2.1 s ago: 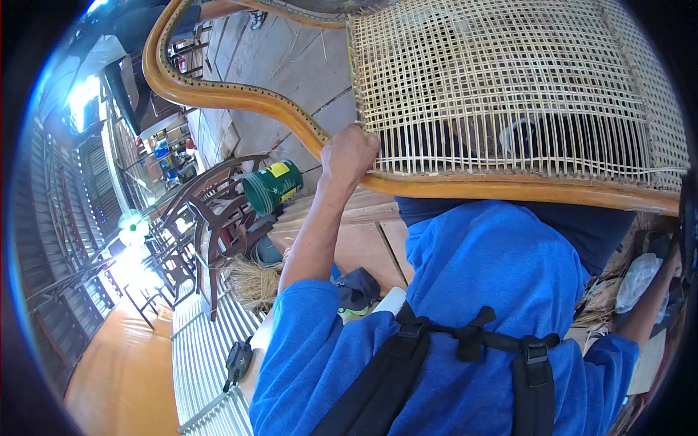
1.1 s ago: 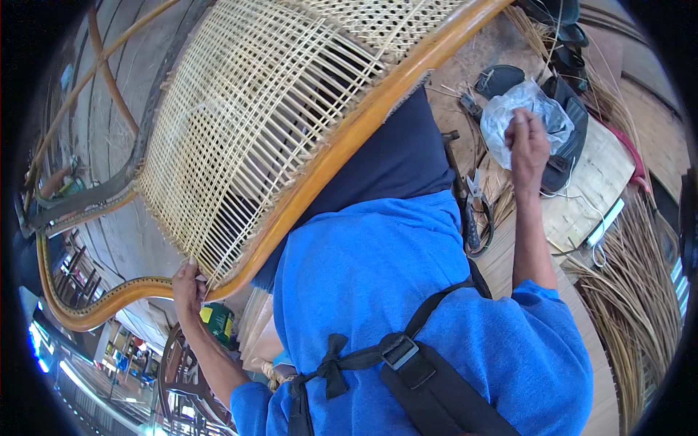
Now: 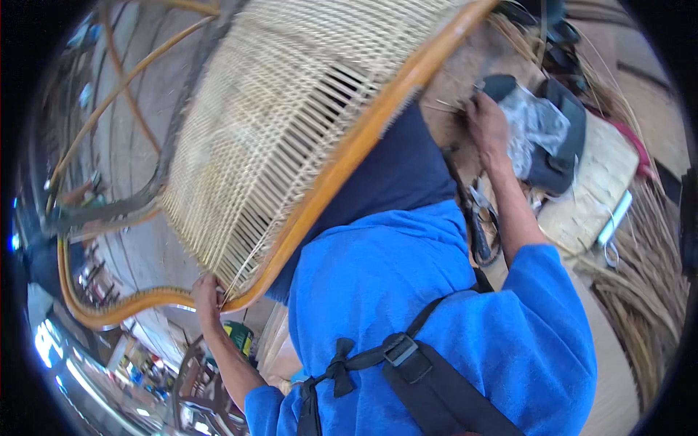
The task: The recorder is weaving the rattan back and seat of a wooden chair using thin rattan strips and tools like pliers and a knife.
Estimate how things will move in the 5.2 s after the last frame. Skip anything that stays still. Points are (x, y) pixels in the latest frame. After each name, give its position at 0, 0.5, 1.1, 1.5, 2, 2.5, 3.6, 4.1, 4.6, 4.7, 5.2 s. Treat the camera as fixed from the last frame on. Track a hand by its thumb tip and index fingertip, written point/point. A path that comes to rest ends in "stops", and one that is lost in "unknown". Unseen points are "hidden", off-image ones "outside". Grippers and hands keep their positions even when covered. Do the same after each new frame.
black-handled metal shears: (481, 215) (481, 215) (502, 228) (243, 140) (212, 138) (215, 139) (246, 192) (248, 179) (490, 175) (500, 182) (491, 197)
thin rattan weaving strand: (300, 174) (316, 191) (316, 191) (316, 191) (316, 191) (316, 191) (316, 191) (316, 191) (316, 191) (316, 191) (372, 85)
left hand: (209, 274)/(216, 280) (181, 279)/(180, 274) (129, 209)/(129, 201) (166, 142)/(168, 137) (190, 126)/(192, 122) (191, 124)/(193, 121) (214, 271)/(213, 269) (217, 269)/(217, 269) (208, 284)/(195, 276) (222, 271)/(204, 259) (375, 77)/(366, 57)
right hand: (471, 100)/(478, 104) (504, 152)/(504, 152) (505, 191)/(503, 183) (242, 105)/(261, 128) (189, 130)/(202, 144) (191, 131)/(204, 144) (253, 165)/(272, 176) (256, 153)/(271, 167) (478, 187)/(481, 182) (487, 191)/(500, 182) (475, 198)/(491, 194)

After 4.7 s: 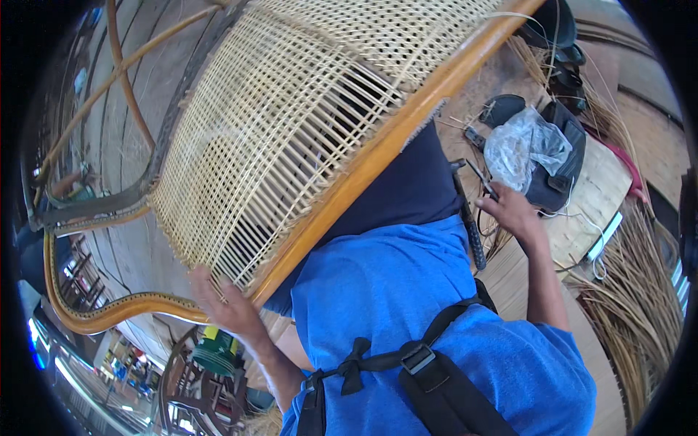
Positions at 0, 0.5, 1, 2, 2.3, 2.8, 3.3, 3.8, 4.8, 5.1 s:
black-handled metal shears: (493, 194) (482, 206) (474, 203) stops
thin rattan weaving strand: (324, 171) (374, 98) (339, 160) (310, 197) (310, 193) (312, 189) (317, 183) (331, 159) stops
left hand: (222, 282)/(202, 270) (384, 95)/(376, 72) (345, 79)/(327, 48) (226, 306)/(221, 303) (220, 309)/(217, 308) (216, 315)/(218, 320) (215, 315)/(217, 323) (233, 246)/(236, 237) (365, 203)/(362, 192) (368, 203)/(362, 192)
right hand: (480, 202)/(492, 192) (467, 206)/(482, 201) (466, 207)/(485, 182) (445, 25)/(459, 22) (455, 34)/(462, 33) (492, 2)/outside unknown

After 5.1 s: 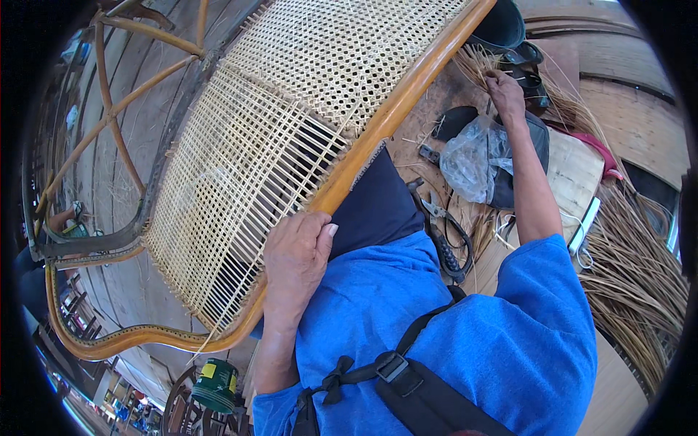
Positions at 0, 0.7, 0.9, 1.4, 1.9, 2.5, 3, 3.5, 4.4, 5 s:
long thin rattan strip: hidden hidden hidden hidden hidden hidden hidden hidden (218, 264) (101, 298)
left hand: (332, 230)/(325, 221) (332, 227)/(324, 219) (332, 226)/(324, 219) (329, 224)/(323, 218) (329, 223)/(323, 219) (330, 223)/(325, 219) (330, 222)/(326, 217) (331, 221)/(325, 216) (208, 242)/(252, 226) (180, 389)/(187, 392)
right hand: (487, 77)/(488, 72) (493, 80)/(493, 76) (501, 80)/(501, 76) (487, 80)/(488, 75) (490, 77)/(491, 74) (485, 75)/(487, 71) (491, 77)/(492, 77) (485, 79)/(485, 78) (222, 315)/(219, 306) unknown

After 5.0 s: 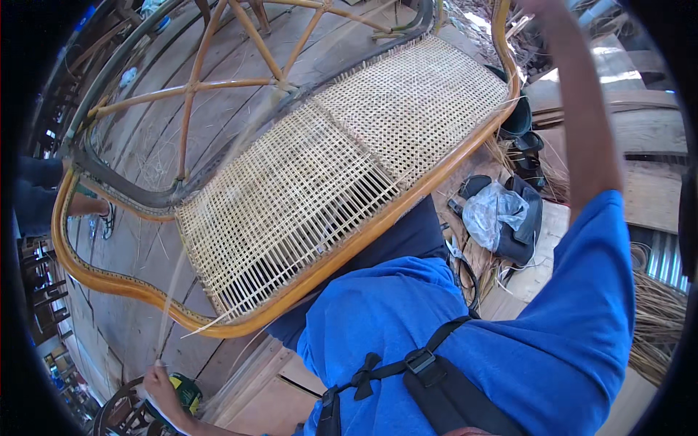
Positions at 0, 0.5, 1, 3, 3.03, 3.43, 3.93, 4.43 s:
long thin rattan strip: (224, 174) (409, 157) (384, 185) (380, 144) (381, 144) (364, 184) (333, 224) (328, 229)
left hand: (159, 367)/(164, 376) (365, 210)/(367, 213) (381, 193)/(377, 192) (344, 185)/(340, 189) (343, 187)/(340, 190) (312, 248)/(310, 249) (272, 304)/(273, 306) (268, 311)/(267, 312)
right hand: outside (505, 83)/(511, 89) (387, 178)/(383, 184) (415, 108)/(410, 111) (417, 107)/(411, 110) (416, 119)/(411, 121) (409, 128)/(406, 130) (408, 129)/(404, 130)

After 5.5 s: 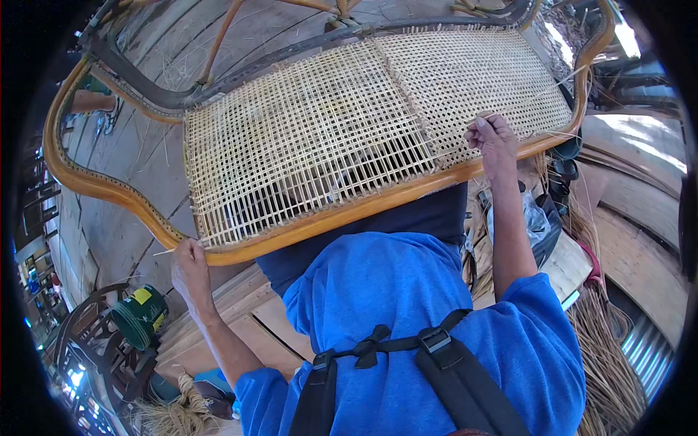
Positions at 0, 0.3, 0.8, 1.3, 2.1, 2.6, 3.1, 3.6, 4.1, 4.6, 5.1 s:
black-handled metal shears: (469, 257) (469, 257) (469, 257) (475, 270) (464, 244) (483, 261) (562, 312) (462, 284) (481, 283) stops
long thin rattan strip: (349, 191) (405, 171) (441, 191) (451, 206) (448, 220) (468, 173) (562, 236) (542, 193) (518, 153) (491, 118) (529, 105)
left hand: (198, 246)/(193, 245) (380, 180)/(377, 166) (415, 208)/(412, 211) (406, 240)/(405, 239) (422, 235)/(419, 234) (462, 198)/(459, 195) (516, 282)/(518, 279) (468, 177)/(464, 168) (458, 133)/(450, 127) (464, 132)/(458, 137) (507, 112)/(506, 114)
right hand: (480, 119)/(478, 118) (441, 150)/(436, 148) (484, 228)/(479, 232) (463, 265)/(465, 260) (441, 252)/(444, 236) (465, 258)/(465, 260) (554, 294)/(552, 291) (444, 287)/(457, 285) (475, 250)/(478, 249) (467, 218)/(468, 213) (540, 282)/(534, 288)

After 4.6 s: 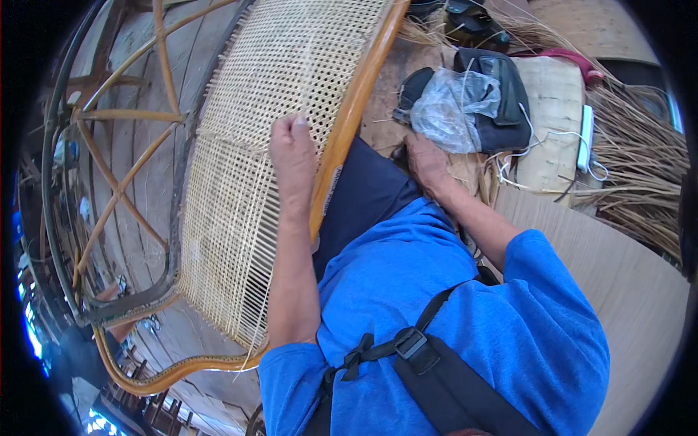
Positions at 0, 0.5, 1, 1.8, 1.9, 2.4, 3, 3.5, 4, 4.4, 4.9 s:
long thin rattan strip: (305, 76) (286, 44) (202, 115) (188, 17) (188, 10) (141, 56) (214, 91) (285, 131) (302, 176) (321, 162) (358, 137)
thin rattan weaving strand: (264, 305) (264, 305) (264, 305) (267, 234) (265, 217) (262, 205) (259, 164) (262, 296) stops
left hand: (299, 120)/(303, 125) (277, 81)/(285, 77) (150, 64)/(136, 52) outside/(170, 2) (190, 27)/(189, 33) (163, 42)/(165, 41) (241, 126)/(244, 131) (287, 201)/(293, 194) (289, 221)/(292, 214) (297, 226)/(302, 213) (345, 206)/(335, 187)
right hand: (412, 149)/(409, 143) (532, 141)/(532, 152) (506, 154)/(506, 154) (347, 106)/(347, 118) (356, 99)/(353, 109) (383, 94)/(378, 97) (486, 50)/(489, 64) (434, 186)/(436, 186) (436, 195)/(437, 195) (439, 219)/(445, 219) (364, 224)/(364, 208)

